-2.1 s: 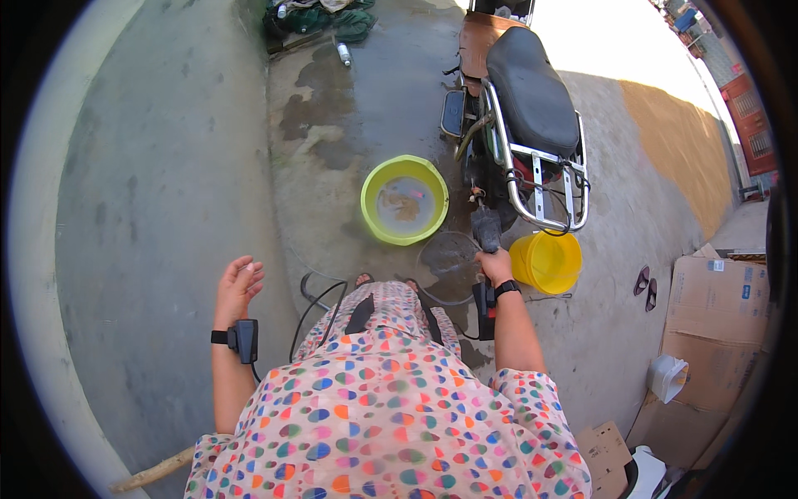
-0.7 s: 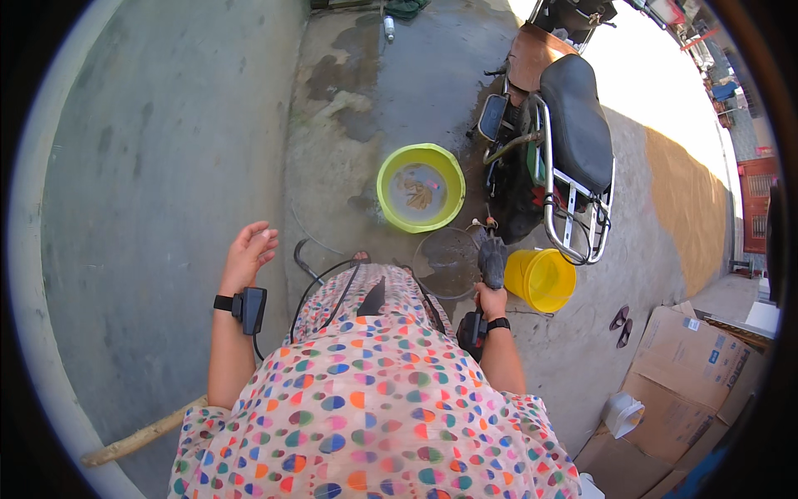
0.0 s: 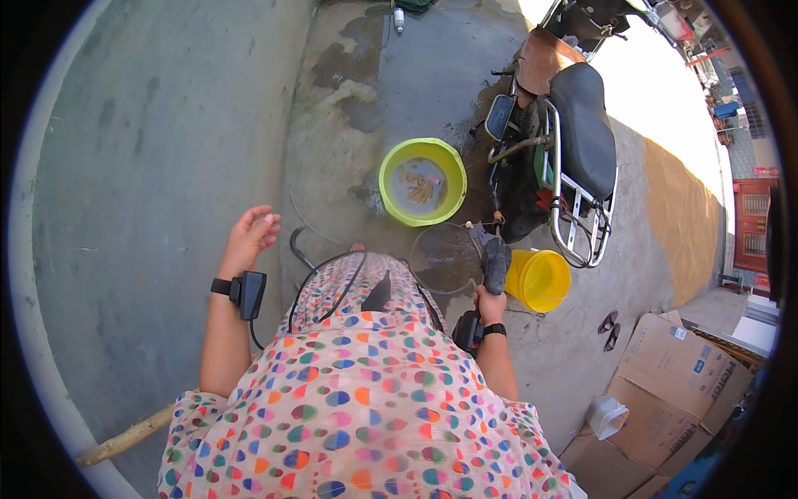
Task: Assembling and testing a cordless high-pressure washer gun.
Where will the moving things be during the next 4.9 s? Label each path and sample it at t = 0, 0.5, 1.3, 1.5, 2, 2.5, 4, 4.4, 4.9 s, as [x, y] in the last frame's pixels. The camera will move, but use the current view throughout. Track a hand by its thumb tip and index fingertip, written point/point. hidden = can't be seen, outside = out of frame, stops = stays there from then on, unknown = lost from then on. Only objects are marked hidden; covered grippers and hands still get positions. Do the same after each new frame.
black cordless pressure washer gun: [495, 266] [498, 257] [502, 248] [500, 250] [504, 251] [464, 227] [459, 234] [469, 223] [453, 201]
left hand: [268, 214]/[270, 207] [270, 213]/[272, 206] [271, 218]/[274, 211] [272, 216]/[274, 209] [275, 207]/[278, 201] [259, 123]/[264, 124] [262, 126]/[268, 127] [260, 125]/[266, 127] [254, 155]/[260, 156]
right hand: [478, 283]/[480, 288] [481, 274]/[482, 279] [485, 266]/[487, 269] [483, 268]/[484, 272] [486, 268]/[488, 272] [446, 241]/[449, 244] [443, 248]/[445, 250] [451, 237]/[454, 239] [442, 217]/[446, 223]

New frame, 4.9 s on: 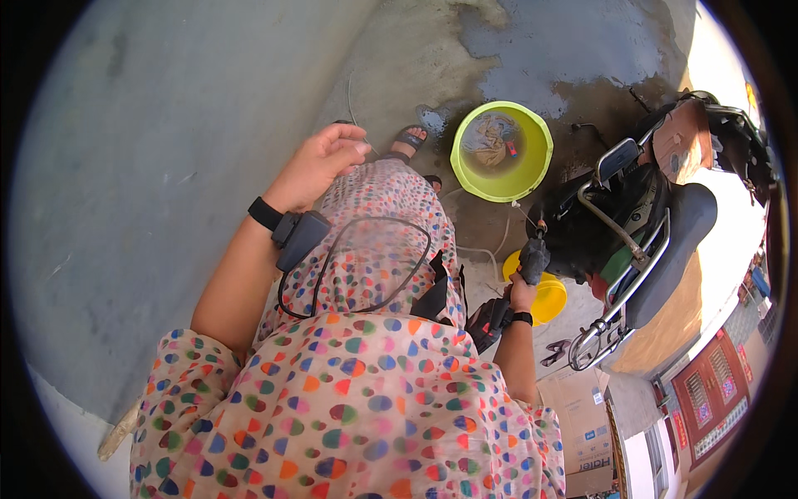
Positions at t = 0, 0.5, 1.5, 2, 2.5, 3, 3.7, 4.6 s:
black cordless pressure washer gun: [532, 262] [522, 234] [535, 260] [537, 248] [550, 258] [558, 252] [582, 210] [603, 196]
left hand: [361, 143]/[365, 134] [340, 131]/[345, 129] unknown
right hand: [514, 269]/[512, 276] [503, 245]/[504, 254] [513, 263]/[512, 267] [519, 250]/[517, 254] [532, 261]/[529, 265] [540, 252]/[536, 258] [562, 195]/[553, 201] [585, 182]/[579, 188]

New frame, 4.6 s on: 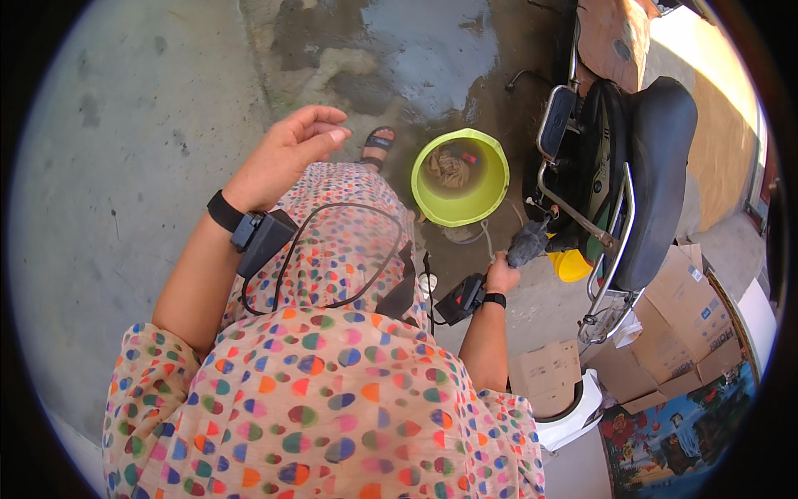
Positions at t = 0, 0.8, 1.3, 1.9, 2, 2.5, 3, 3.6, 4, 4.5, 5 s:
black cordless pressure washer gun: [526, 245] [528, 261] [533, 269] [538, 283] [528, 290] [511, 311] [502, 306] [518, 317] [514, 310] [520, 304] [543, 273]
left hand: [335, 132]/[345, 118] [313, 154]/[323, 137] [338, 249]/[349, 225] [339, 300]/[344, 276] [340, 308]/[344, 284] [371, 349]/[376, 326] [405, 359]/[407, 336] [454, 384]/[457, 359] [475, 397]/[480, 373] [455, 404]/[460, 380] [381, 382]/[380, 357]
right hand: [500, 248]/[498, 255] [501, 267]/[502, 271] [503, 278]/[509, 277] [513, 292]/[519, 292] [508, 299]/[513, 300] [491, 317]/[490, 320] [483, 318]/[490, 315] [502, 328]/[507, 322] [497, 324]/[503, 316] [500, 318]/[507, 314] [524, 287]/[528, 286]

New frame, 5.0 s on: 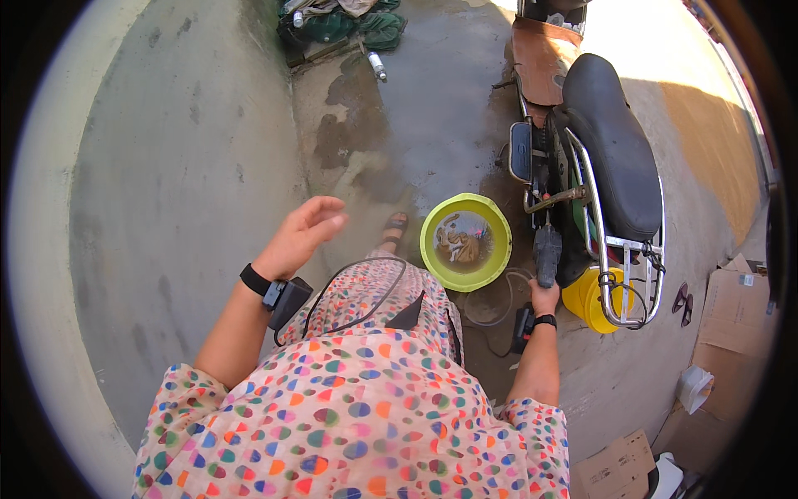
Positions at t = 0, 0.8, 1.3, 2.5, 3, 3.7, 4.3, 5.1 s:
black cordless pressure washer gun: [546, 256] [554, 246] [552, 263] [546, 295] [540, 295] [534, 294] [524, 291] [537, 292]
left hand: [338, 217]/[343, 205] [321, 227]/[327, 216] [337, 226]/[343, 214] [331, 244]/[342, 230] [337, 244]/[345, 232] [351, 240]/[359, 227] [413, 225]/[415, 210] [469, 224]/[468, 211]
right hand: [532, 277]/[537, 278] [539, 267]/[541, 271] [537, 285]/[540, 288] [523, 313]/[526, 317] [518, 314]/[521, 317] [514, 314]/[518, 316] [508, 307]/[514, 307] [522, 309]/[529, 307]

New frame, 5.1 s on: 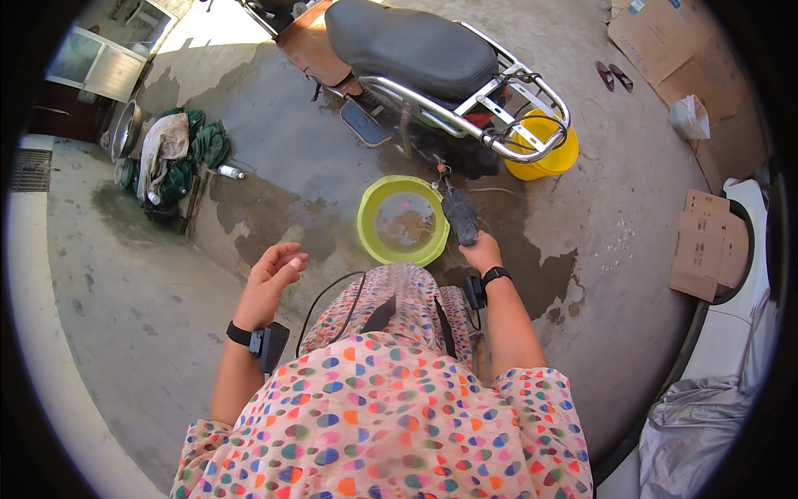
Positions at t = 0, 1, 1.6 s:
black cordless pressure washer gun: [460, 217] [454, 209] [445, 235]
left hand: [296, 259]/[298, 246] [235, 235]/[243, 222] [227, 248]/[235, 236]
right hand: [460, 242]/[469, 233] [449, 239]/[459, 232] [439, 265]/[444, 270]

